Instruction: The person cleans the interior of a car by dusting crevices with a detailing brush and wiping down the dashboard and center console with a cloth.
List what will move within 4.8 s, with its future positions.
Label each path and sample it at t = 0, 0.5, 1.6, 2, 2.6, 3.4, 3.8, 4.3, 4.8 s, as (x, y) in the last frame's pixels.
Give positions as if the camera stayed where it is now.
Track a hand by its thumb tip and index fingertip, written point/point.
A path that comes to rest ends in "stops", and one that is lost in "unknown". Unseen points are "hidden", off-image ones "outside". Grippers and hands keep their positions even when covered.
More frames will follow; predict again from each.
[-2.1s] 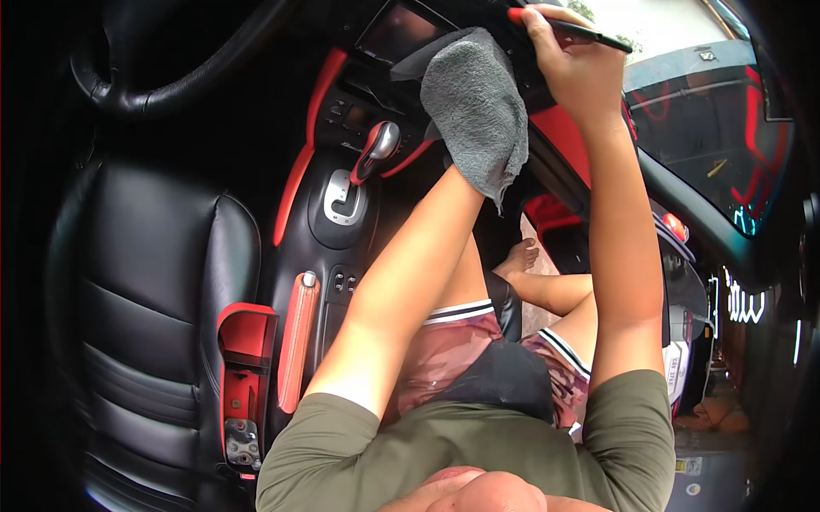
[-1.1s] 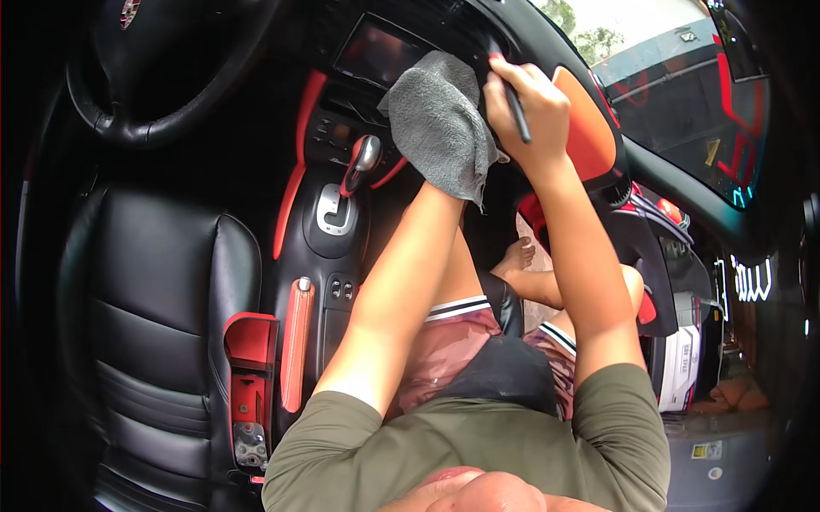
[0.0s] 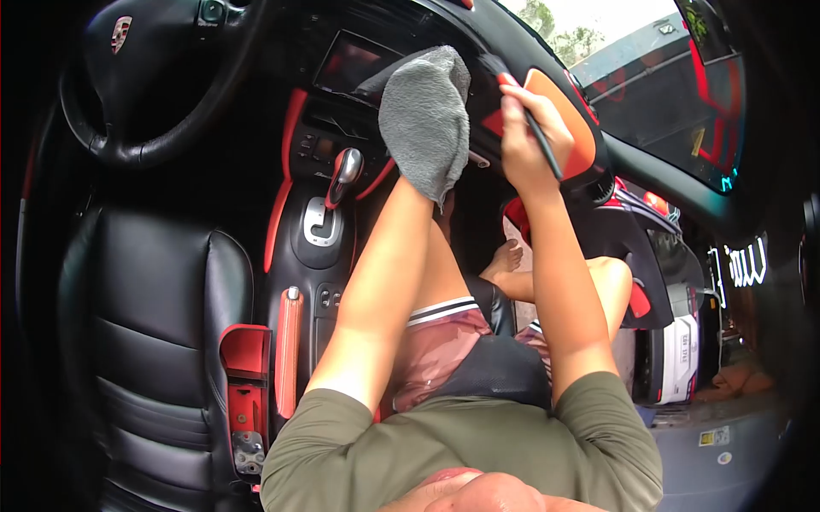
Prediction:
gray microfiber cloth: (425, 120) (431, 119) (421, 125) (422, 126) (420, 126) (424, 125) (427, 124) (438, 142) (394, 100)
black and orange detailing brush: (523, 110) (532, 115) (489, 56) (466, 26) (477, 17) (463, 20) (503, 74) (514, 136) (563, 174)
left hand: (464, 89)/(457, 71) (463, 81)/(457, 85) (444, 85)/(438, 82) (442, 92)/(437, 88) (444, 91)/(433, 85) (438, 90)/(430, 89) (442, 94)/(434, 90) (470, 123)/(461, 115) (442, 81)/(438, 65)
right hand: (513, 98)/(508, 89) (535, 116)/(533, 99) (472, 48)/(471, 39) (444, 26)/(448, 24) (462, 13)/(475, 16) (433, 14)/(446, 12) (483, 65)/(491, 66) (495, 127)/(489, 123) (561, 179)/(565, 170)

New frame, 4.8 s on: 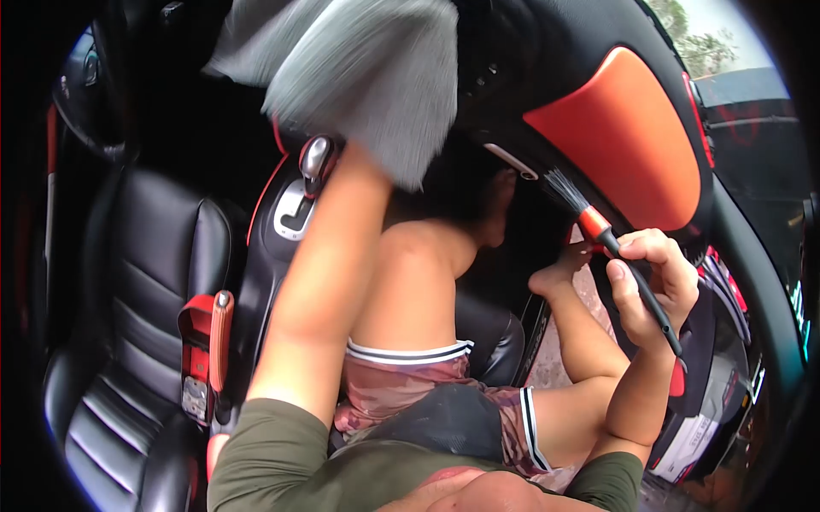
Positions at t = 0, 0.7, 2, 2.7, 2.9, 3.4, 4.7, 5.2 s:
gray microfiber cloth: (359, 77) (371, 41) (407, 56) (370, 67) (354, 74) (415, 70) (374, 83) (365, 77)
black and orange detailing brush: (619, 256) (654, 302) (649, 353) (502, 127) (461, 31) (582, 200) (443, 148) (412, 48)
left hand: (449, 44)/(442, 18) (417, 57)/(421, 2) (445, 39)/(440, 12) (413, 26)/outside (392, 22)/outside (478, 43)/outside (420, 47)/(415, 22) (418, 35)/(406, 20)
right hand: (613, 262)/(626, 250) (659, 308)/(661, 302) (659, 355)/(655, 342) (504, 127)/(508, 96) (450, 10)/outside (593, 219)/(603, 194) (450, 138)/(433, 105) (398, 40)/(391, 12)

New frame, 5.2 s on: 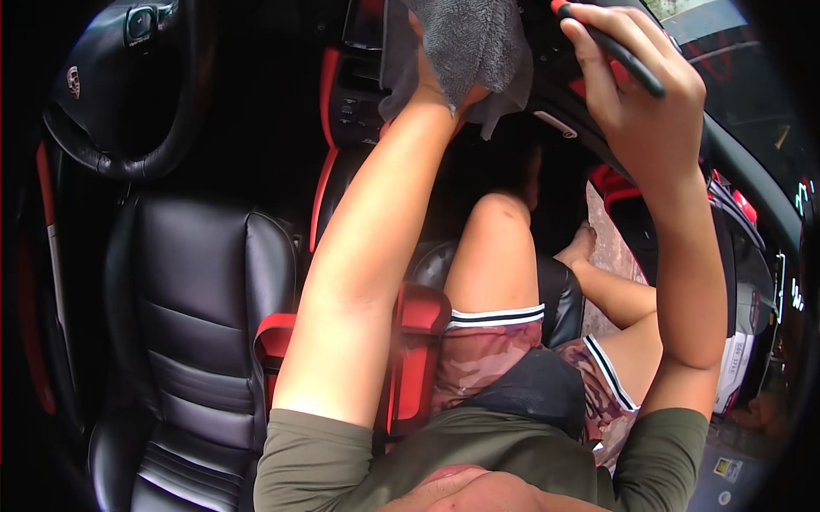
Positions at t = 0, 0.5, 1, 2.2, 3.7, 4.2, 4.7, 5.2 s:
gray microfiber cloth: (466, 54) (466, 55) (465, 50) (463, 49) (491, 48) (476, 88) (486, 36) (512, 55)
black and orange detailing brush: (596, 38) (658, 80) (583, 4) hidden (726, 249) (705, 260) (697, 257) (693, 247)
left hand: (515, 21)/(500, 8) (527, 15)/(512, 5) (515, 10)/outside (507, 4)/(515, 3) (521, 55)/(521, 26) (513, 78)/(513, 52) outside outside
right hand: (582, 30)/(582, 13) (647, 73)/(646, 51) outside outside (727, 248)/(726, 239) (709, 258)/(706, 251) (706, 256)/(700, 248) (701, 245)/(694, 237)

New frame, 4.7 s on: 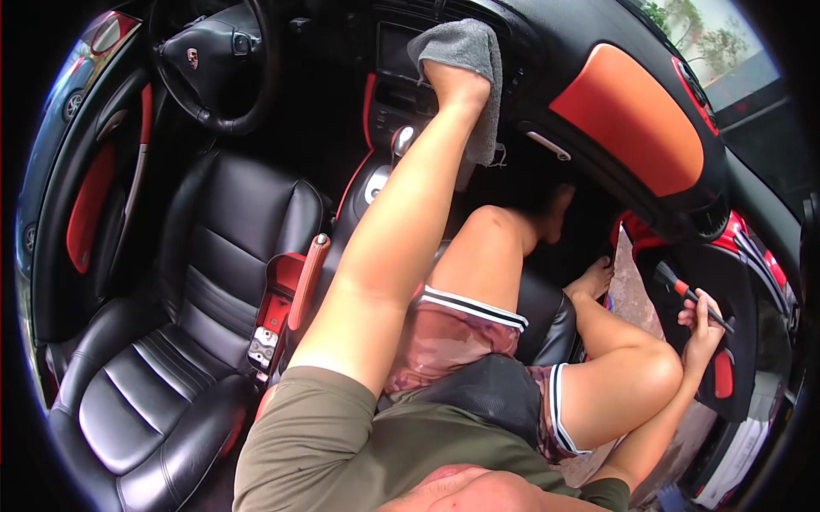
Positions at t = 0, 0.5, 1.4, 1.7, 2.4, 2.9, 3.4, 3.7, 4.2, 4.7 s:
gray microfiber cloth: (466, 67) (479, 80) (542, 164) (499, 318) (469, 357) (469, 357) (500, 284) (429, 122) (508, 185) (484, 295)
black and orange detailing brush: (694, 298) (683, 280) (689, 346) (667, 373) (558, 416) (558, 416) (624, 285) (657, 257) (692, 304) (668, 339)
left hand: (479, 36)/(475, 30) (477, 28)/(477, 27) (594, 171)/(589, 170) (488, 296)/(495, 255) (457, 434)/(441, 420) (457, 401)/(449, 378) (479, 247)/(464, 257) (475, 121)/(463, 128) (507, 129)/(500, 113) (475, 281)/(480, 246)
right hand: (704, 297)/(699, 289) (692, 278)/(686, 270) (685, 353)/(684, 339) (657, 385)/(654, 371) (510, 442)/(542, 437) (538, 449)/(545, 429) (620, 290)/(618, 276) (658, 262)/(657, 250) (693, 315)/(694, 293) (675, 351)/(669, 341)

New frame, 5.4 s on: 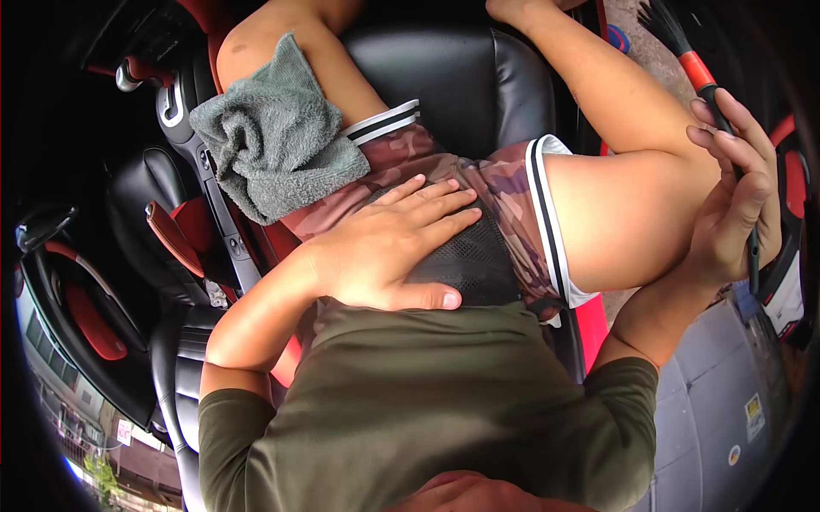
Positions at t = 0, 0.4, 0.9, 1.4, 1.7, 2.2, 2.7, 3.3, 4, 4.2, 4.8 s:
gray microfiber cloth: (275, 134) (275, 134) (275, 134) (275, 134) (275, 134) (275, 134) (275, 134) (275, 134) (275, 134) (275, 134) (254, 127)
black and orange detailing brush: (720, 122) (717, 122) (716, 123) (715, 125) (714, 124) (712, 122) (711, 118) (741, 214) (735, 208) (725, 153) (641, 75)

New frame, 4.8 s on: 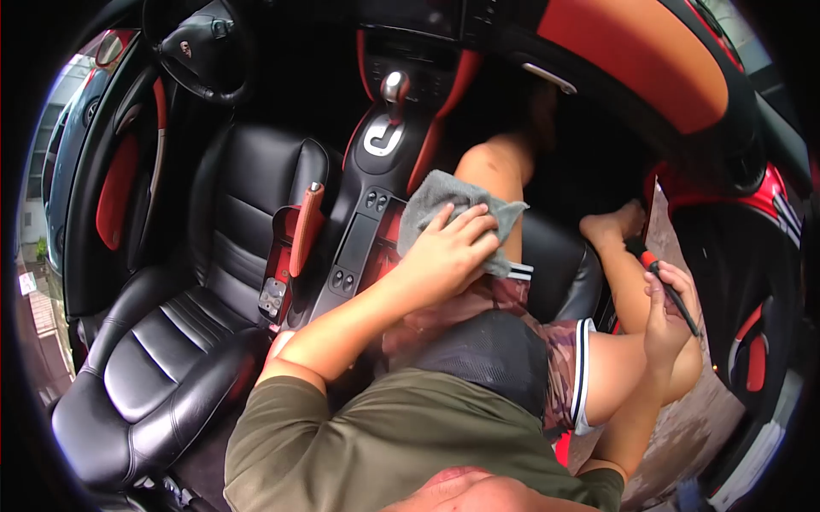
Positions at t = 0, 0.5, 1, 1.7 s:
gray microfiber cloth: (459, 218) (489, 154) (456, 145) (454, 147)
black and orange detailing brush: (664, 284) (492, 177) outside outside
left hand: (484, 261)/(494, 229) (414, 120)/(473, 111) (406, 121)/(449, 104) (393, 129)/(456, 111)
right hand: (658, 282)/(662, 272) (451, 171)/(457, 162) (354, 1)/outside outside

